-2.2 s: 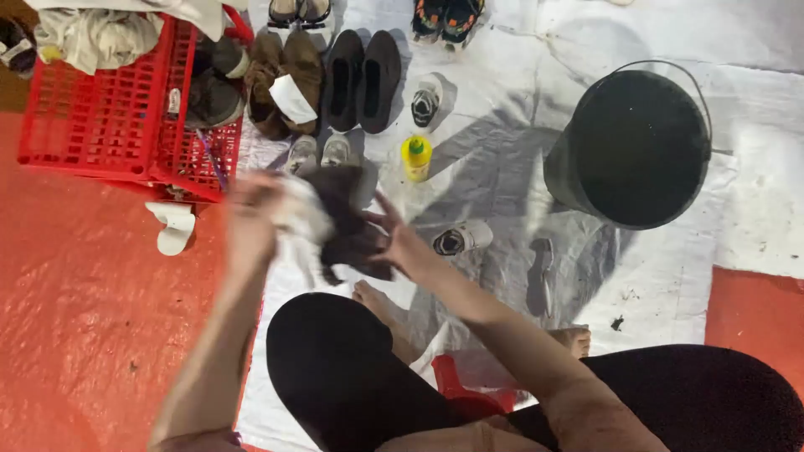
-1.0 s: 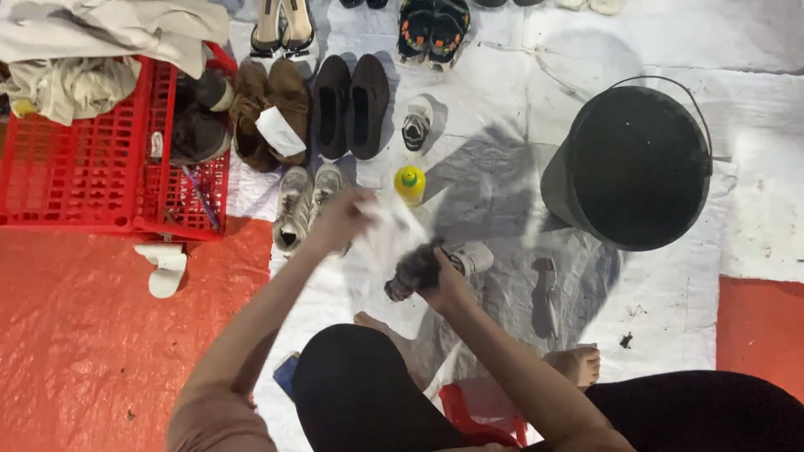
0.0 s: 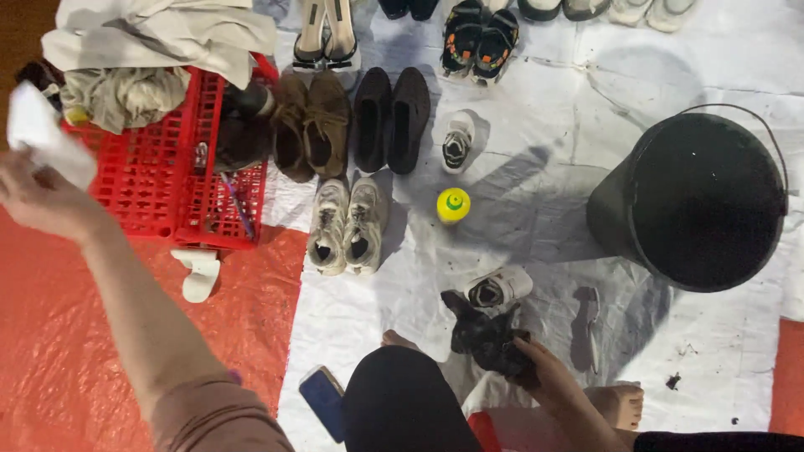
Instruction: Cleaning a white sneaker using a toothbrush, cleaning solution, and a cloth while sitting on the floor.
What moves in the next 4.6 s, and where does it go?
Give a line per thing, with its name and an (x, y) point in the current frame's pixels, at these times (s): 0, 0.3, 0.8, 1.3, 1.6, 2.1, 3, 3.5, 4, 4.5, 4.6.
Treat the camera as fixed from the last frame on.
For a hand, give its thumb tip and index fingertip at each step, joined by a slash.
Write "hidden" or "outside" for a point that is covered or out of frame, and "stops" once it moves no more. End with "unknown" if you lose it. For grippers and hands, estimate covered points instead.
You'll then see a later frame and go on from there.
small white velcro sneaker: (500, 288) (500, 288) (500, 288) (507, 275) (515, 287) (625, 314) (595, 318) (595, 299) (582, 296) (589, 280) (587, 274)
dark patterned cloth: (487, 336) (503, 342) (602, 315) (585, 307) (627, 339) (701, 311) (642, 293) (608, 260) (631, 258) (600, 268) (601, 283)
white paper wipe: (60, 153) (94, 194) (114, 200) stops
white paper wipe: (33, 116) (109, 169) (130, 160) stops
left hand: (11, 168)/(34, 156) (129, 197)/(91, 194) (444, 286)/(443, 269) (520, 294)/(496, 290) (511, 281)/(505, 283) (615, 297)/(605, 292) (582, 320)/(549, 302) (581, 297)/(570, 290) (542, 255)/(508, 239) (548, 248)/(551, 257) (541, 258)/(547, 265)
right hand: (519, 339)/(511, 333) (535, 345)/(528, 335) (589, 329)/(587, 324) (604, 320)/(620, 306) (651, 350)/(644, 334) (653, 314)/(714, 287) (692, 254)/(661, 296) (631, 231)/(622, 223) (673, 262)/(653, 274) (570, 319)/(602, 241) (561, 300)/(596, 246)

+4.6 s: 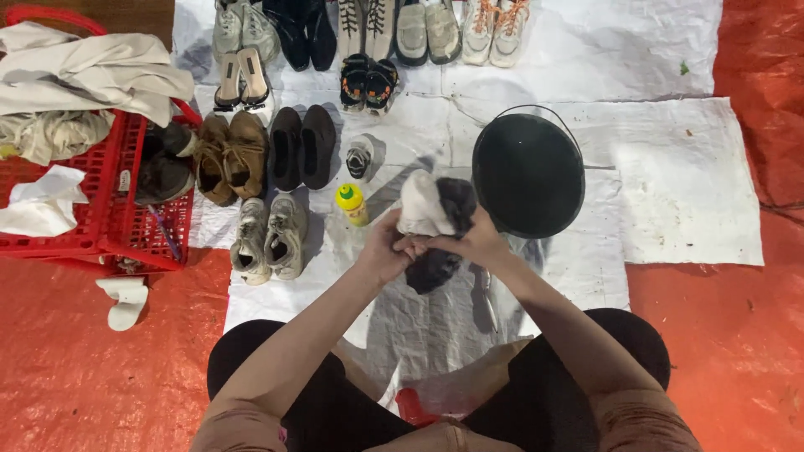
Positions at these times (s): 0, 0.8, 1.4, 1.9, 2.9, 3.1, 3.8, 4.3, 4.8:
small white velcro sneaker: (423, 206) (430, 226) (419, 230) (437, 249) (400, 208) (406, 205) (402, 207) (418, 222) (422, 211)
dark patterned cloth: (450, 223) (459, 192) (482, 235) (481, 220) (449, 234) (438, 249) (432, 238) (463, 219) (430, 264)
left hand: (408, 213)/(414, 219) (418, 184)/(445, 201) (409, 196)/(425, 195) (431, 210)/(445, 210) (375, 174)/(411, 183) (370, 179)/(378, 178) (373, 175)/(383, 174) (395, 181)/(401, 185) (394, 181)/(408, 197)
right hand: (427, 242)/(440, 195) (450, 210)/(465, 182) (508, 227)/(500, 217) (504, 189)/(487, 203) (466, 243)/(469, 238) (440, 247)/(444, 241) (428, 262)/(429, 243) (454, 239)/(459, 226) (436, 225)/(456, 222)

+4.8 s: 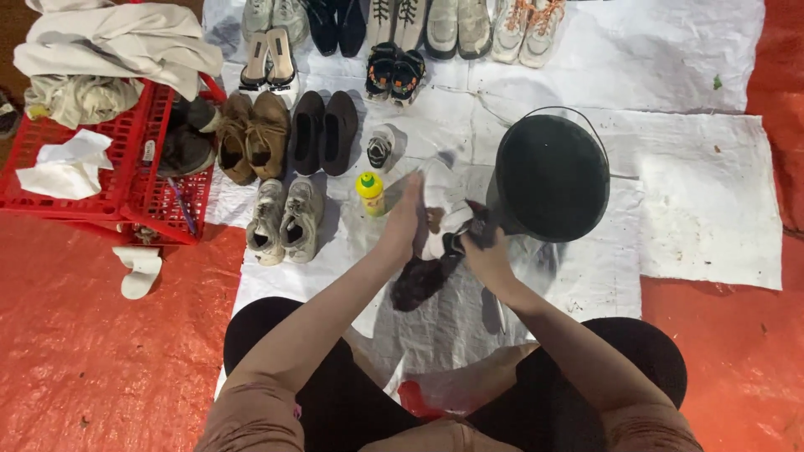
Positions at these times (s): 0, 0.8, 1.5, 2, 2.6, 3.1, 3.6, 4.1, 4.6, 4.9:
small white velcro sneaker: (440, 207) (440, 196) (454, 207) (442, 202) (444, 246) (436, 262) (454, 224) (453, 235) (444, 269) (436, 288)
dark patterned cloth: (442, 261) (459, 242) (493, 211) (496, 232) (484, 235) (442, 207) (407, 201) (462, 262) (441, 231) (453, 256)
left hand: (416, 175)/(426, 192) (443, 232)/(443, 174) (430, 210)/(436, 182) (419, 205)/(430, 176) (429, 228)/(442, 206) (434, 235)/(445, 219) (417, 213)/(398, 156) (430, 221)/(433, 207) (432, 239)/(433, 221) (454, 253)/(452, 234)
right hand: (452, 223)/(472, 222) (444, 230)/(466, 208) (494, 203)/(491, 210) (503, 201)/(505, 186) (502, 189)/(509, 187) (451, 223)/(469, 220) (475, 210)/(476, 194) (468, 240)/(485, 180) (450, 271)/(470, 186) (449, 291)/(456, 197)

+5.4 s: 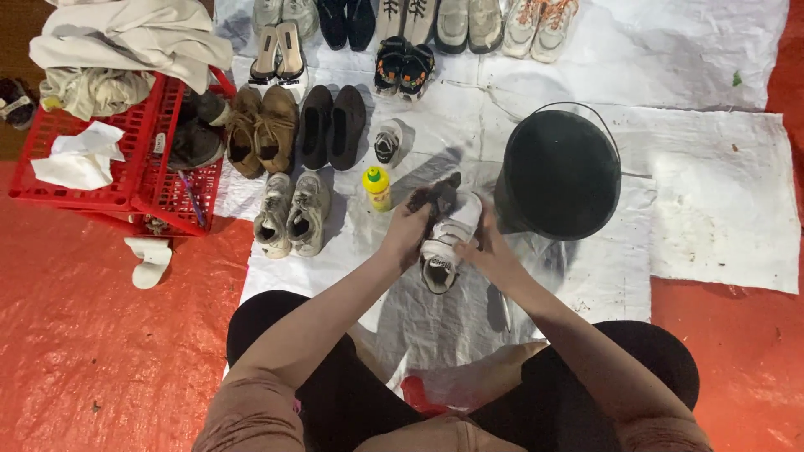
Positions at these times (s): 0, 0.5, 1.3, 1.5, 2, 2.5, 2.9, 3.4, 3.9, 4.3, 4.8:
small white velcro sneaker: (451, 241) (457, 261) (468, 245) (479, 254) (467, 271) (485, 245) (469, 260) (462, 267) (485, 232) (537, 185) (525, 179)
dark patterned cloth: (437, 198) (454, 209) (424, 213) (431, 221) (431, 229) (435, 217) (441, 212) (450, 207) (454, 193) (487, 222) (456, 246)
left hand: (438, 202)/(442, 188) (461, 227)/(465, 190) (429, 213)/(439, 204) (418, 223)/(429, 213) (437, 228)/(438, 223) (437, 228)/(442, 213) (455, 209)/(449, 195) (467, 210)/(434, 174) (439, 184)/(445, 174) (484, 245)/(493, 232) (443, 200)/(450, 192)
right hand: (452, 241)/(472, 189) (448, 264)/(454, 202) (467, 250)/(471, 194) (481, 256)/(476, 201) (461, 270)/(453, 210) (495, 238)/(485, 187) (474, 252)/(476, 202) (459, 259)/(458, 223) (491, 228)/(496, 177) (559, 173)/(549, 165) (529, 181)/(541, 173)

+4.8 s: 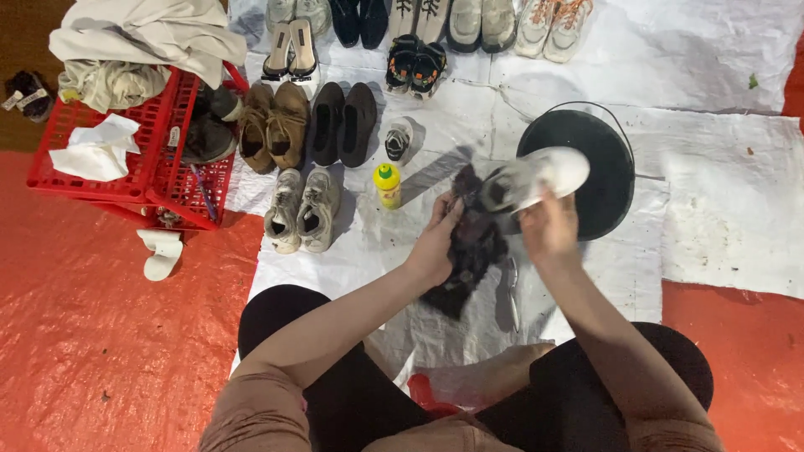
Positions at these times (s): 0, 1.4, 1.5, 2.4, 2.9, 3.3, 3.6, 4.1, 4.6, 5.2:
small white velcro sneaker: (538, 178) (529, 173) (527, 178) (471, 205) (444, 223) (394, 179) (403, 171) (405, 174) (428, 179) (450, 200)
dark patterned cloth: (467, 245) (464, 274) (408, 249) (123, 105) stops
white and purple toothbrush: (514, 299) (514, 299) (514, 299) (514, 299) (514, 299) (518, 256) (518, 185) (560, 191) (592, 227) (592, 196)
left hand: (455, 198)/(462, 190) (468, 252)/(479, 234) (402, 234)/(420, 213) (372, 204)/(374, 146) (460, 237)/(440, 187) (378, 150)/(398, 164) (369, 136)/(409, 156) (382, 161)/(398, 168) (409, 153)/(433, 168) (448, 190)/(445, 179)
right hand: (542, 181)/(555, 173) (550, 170)/(524, 168) (548, 173)/(525, 176) (481, 211)/(492, 191) (506, 233)/(504, 232) (491, 280)/(492, 274) (486, 225)/(488, 214) (573, 213)/(573, 220) (623, 239)/(624, 245) (610, 210)/(613, 217)

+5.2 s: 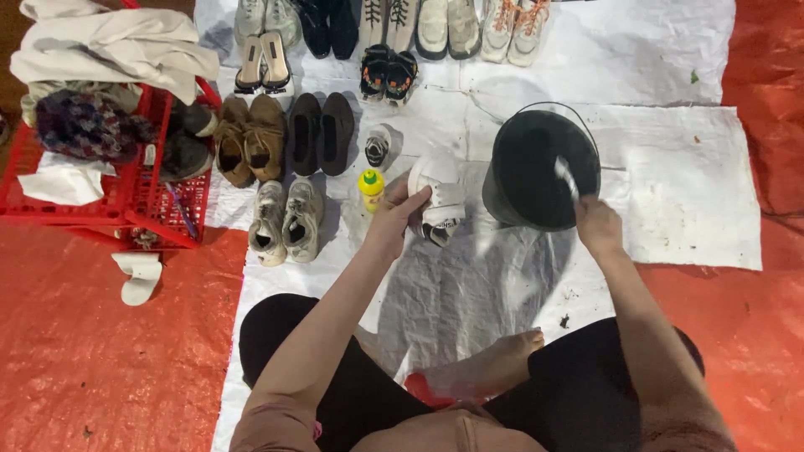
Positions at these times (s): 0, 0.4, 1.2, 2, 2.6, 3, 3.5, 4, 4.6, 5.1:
small white velcro sneaker: (437, 198) (438, 206) (447, 199) (450, 195) (446, 199) (451, 207) (440, 215) (430, 208) (438, 217) (444, 223)
white and purple toothbrush: (570, 183) (478, 194) (504, 173) (501, 177) (492, 182) (492, 190) (498, 188) (486, 196) stops
left hand: (435, 189)/(431, 178) (440, 205)/(423, 189) (444, 197)/(435, 180) (441, 199)/(431, 181) (438, 198)/(431, 183) (446, 200)/(441, 181) (428, 182)/(448, 200) (419, 175)/(441, 194) (445, 184)/(439, 174) (446, 196)/(443, 182)
right hand: (579, 201)/(582, 208) (493, 210)/(492, 208) (514, 194)/(510, 197) (504, 200)/(498, 211) (501, 202)/(491, 213) (498, 204)/(493, 223) (504, 205)/(494, 221) (495, 215)/(487, 224) (497, 216)/(492, 223) (491, 215)/(485, 221)

